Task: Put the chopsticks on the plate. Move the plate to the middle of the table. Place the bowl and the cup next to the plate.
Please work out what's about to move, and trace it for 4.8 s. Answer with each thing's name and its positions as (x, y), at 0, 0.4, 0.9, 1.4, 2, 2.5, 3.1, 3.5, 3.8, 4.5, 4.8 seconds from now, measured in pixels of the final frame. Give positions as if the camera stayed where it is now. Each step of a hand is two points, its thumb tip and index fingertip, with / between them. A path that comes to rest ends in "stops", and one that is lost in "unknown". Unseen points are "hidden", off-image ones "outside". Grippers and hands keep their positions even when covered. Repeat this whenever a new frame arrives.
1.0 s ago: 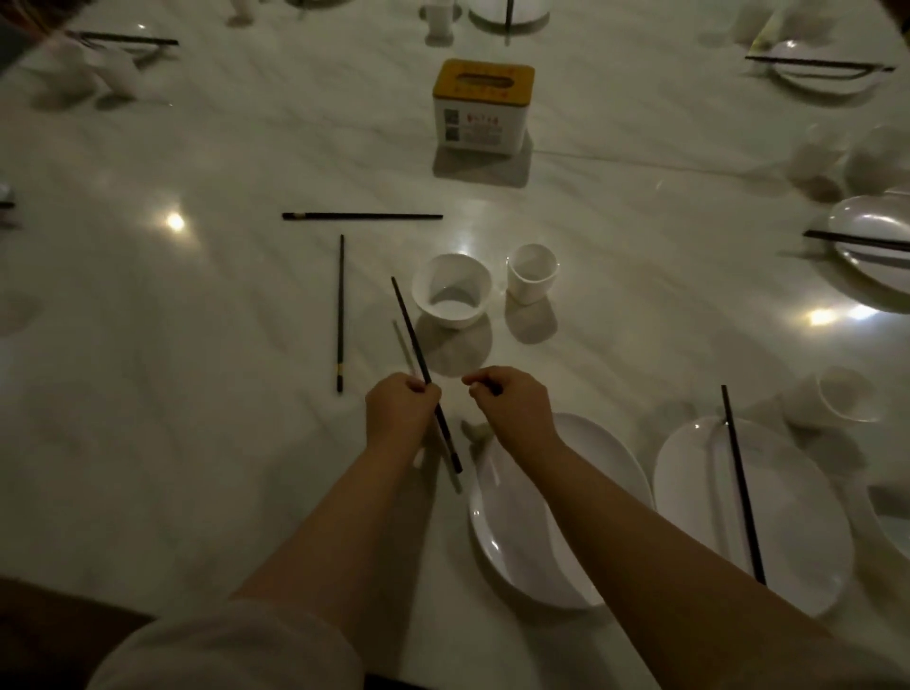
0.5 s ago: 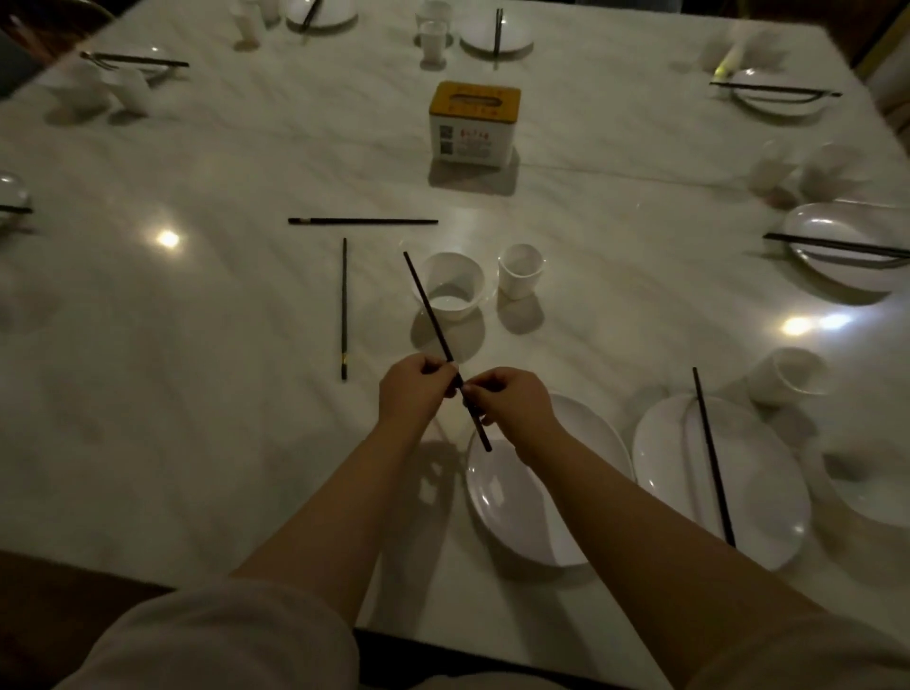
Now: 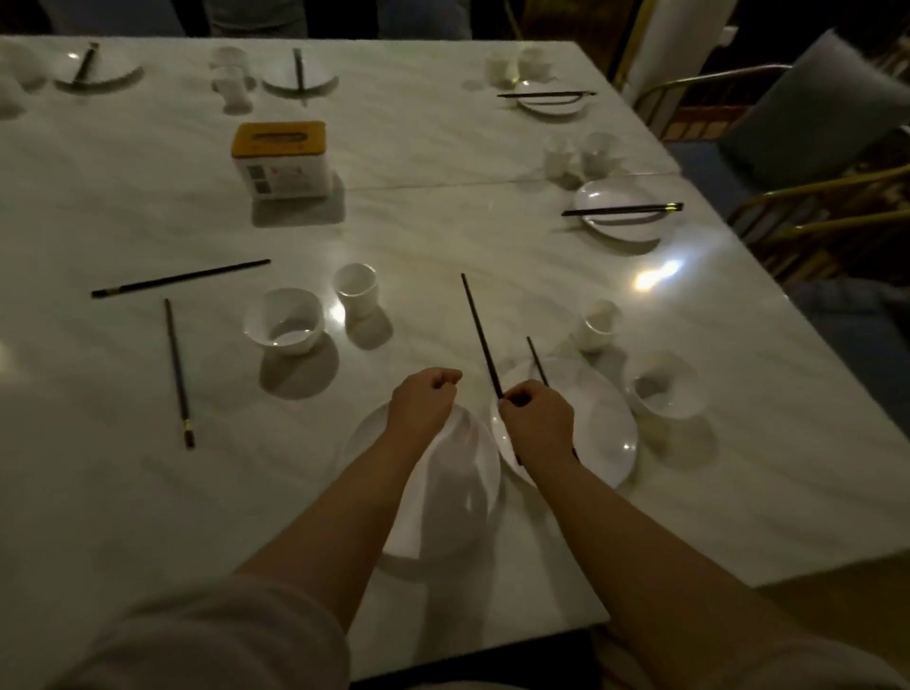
black chopstick: (492, 370) (576, 412) (563, 423) (570, 416) stops
white plate: (422, 479) (422, 479) (422, 479) (424, 475) (376, 489) (175, 517) (104, 498) (95, 502) stops
small white bowl: (284, 322) (284, 322) (284, 322) (284, 322) (284, 322) (284, 322) (284, 322) (284, 322) (285, 318) (242, 428) (243, 455)
left hand: (447, 386)/(461, 374) (512, 409)/(511, 395) (511, 413)/(512, 397) (403, 438)/(404, 410) (288, 502)/(288, 464) (65, 539)/(73, 500) (18, 488)/(17, 454) (141, 382)/(166, 363) (228, 330)/(226, 306) (201, 399)/(213, 391) (205, 425)/(215, 414)
right hand: (506, 400)/(505, 398) (603, 446)/(598, 451) (588, 448)/(584, 449) (511, 465)/(506, 469) (459, 492)/(451, 489) (264, 515)/(250, 509) (180, 487)/(175, 483) (250, 381)/(242, 382) (301, 327)/(330, 324) (271, 430)/(284, 414) (273, 459)/(282, 442)

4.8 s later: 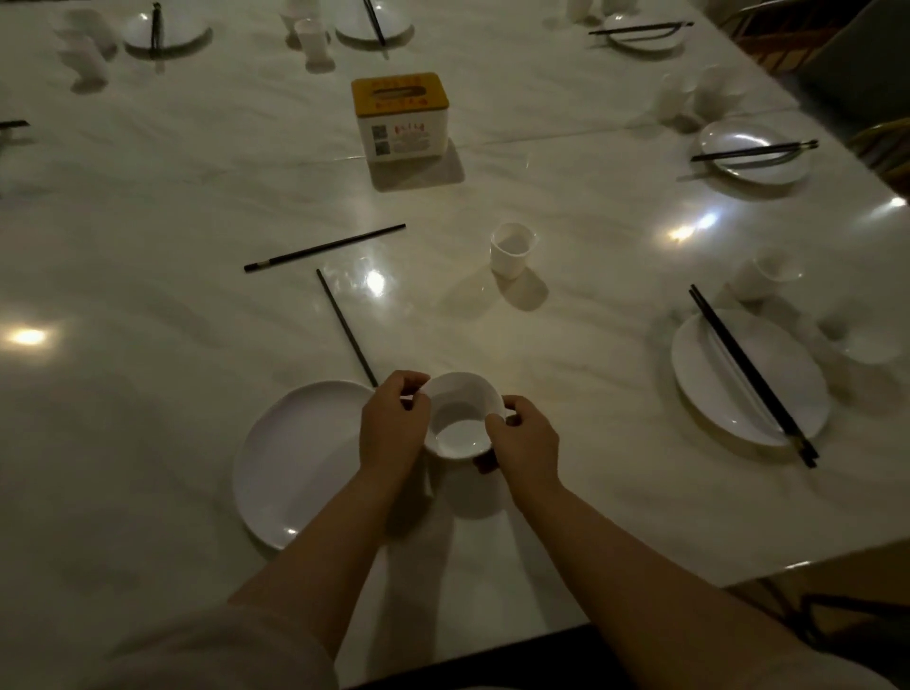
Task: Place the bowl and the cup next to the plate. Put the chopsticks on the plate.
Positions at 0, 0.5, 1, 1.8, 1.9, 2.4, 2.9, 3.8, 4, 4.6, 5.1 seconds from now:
small white cup: (510, 249) (510, 249) (512, 246) (425, 316) (426, 317) (422, 319) (435, 321) stops
black chopstick: (348, 331) (348, 331) (348, 331) (348, 331) (348, 331) (349, 330) (350, 295) (338, 451) stops
black chopstick: (326, 248) (326, 248) (326, 248) (326, 248) (326, 248) (326, 248) (326, 248) (326, 248) (326, 248) (325, 248) (298, 274)
left hand: (423, 389)/(425, 378) (455, 305)/(458, 294) (480, 245)/(477, 228) (399, 307)/(402, 308) (382, 304)/(388, 308) (359, 321)/(341, 334) (345, 271)/(336, 278) (248, 421)/(259, 410) (237, 367)/(256, 358) (254, 272)/(263, 267) (255, 324)/(259, 319)
right hand: (494, 418)/(493, 402) (508, 317)/(517, 316) (496, 252)/(522, 234) (423, 329)/(433, 281) (417, 330)/(435, 276) (407, 337)/(408, 286) (366, 318)/(371, 300) (310, 461)/(328, 453) (309, 398)/(315, 399) (323, 279)/(315, 277) (290, 311)/(296, 306)

